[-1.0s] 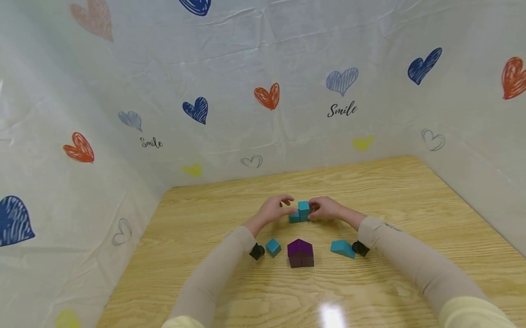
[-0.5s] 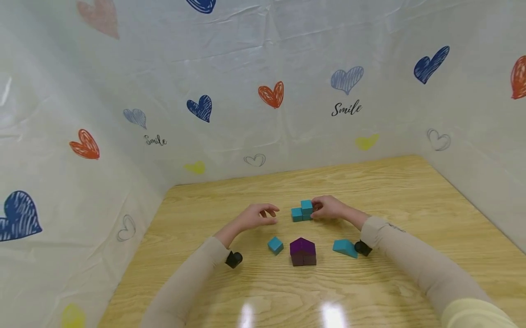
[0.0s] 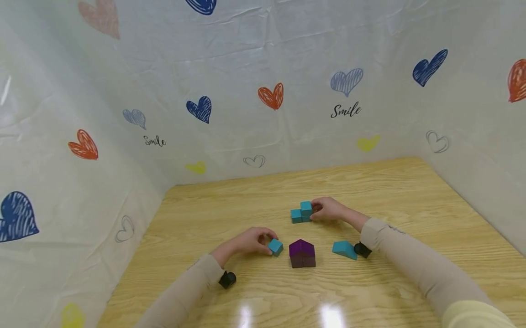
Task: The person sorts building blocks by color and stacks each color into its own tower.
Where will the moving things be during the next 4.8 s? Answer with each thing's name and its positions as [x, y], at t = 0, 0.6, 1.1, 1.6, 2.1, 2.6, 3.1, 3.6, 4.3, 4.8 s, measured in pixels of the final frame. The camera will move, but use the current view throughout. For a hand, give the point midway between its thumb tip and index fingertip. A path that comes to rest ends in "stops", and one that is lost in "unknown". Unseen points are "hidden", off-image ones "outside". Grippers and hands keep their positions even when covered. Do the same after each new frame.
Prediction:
teal cube block: [275, 247] [276, 222] [290, 207] [296, 209] stops
left hand: [274, 249] [274, 225] [287, 208] [294, 209] [292, 213] [292, 216] [292, 216] [292, 210] stops
right hand: [309, 214] [308, 215] [308, 215] [308, 215] [308, 215] [308, 215] [308, 216] [321, 210] [342, 251] [343, 253]

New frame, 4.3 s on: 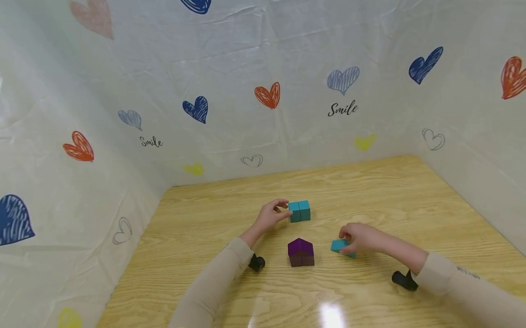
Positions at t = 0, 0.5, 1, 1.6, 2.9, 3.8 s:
teal triangular block: [343, 247] [343, 246] [342, 245] [322, 208] [298, 203] [298, 203]
right hand: [340, 250] [342, 251] [342, 249] [321, 208] [296, 202] [304, 206]

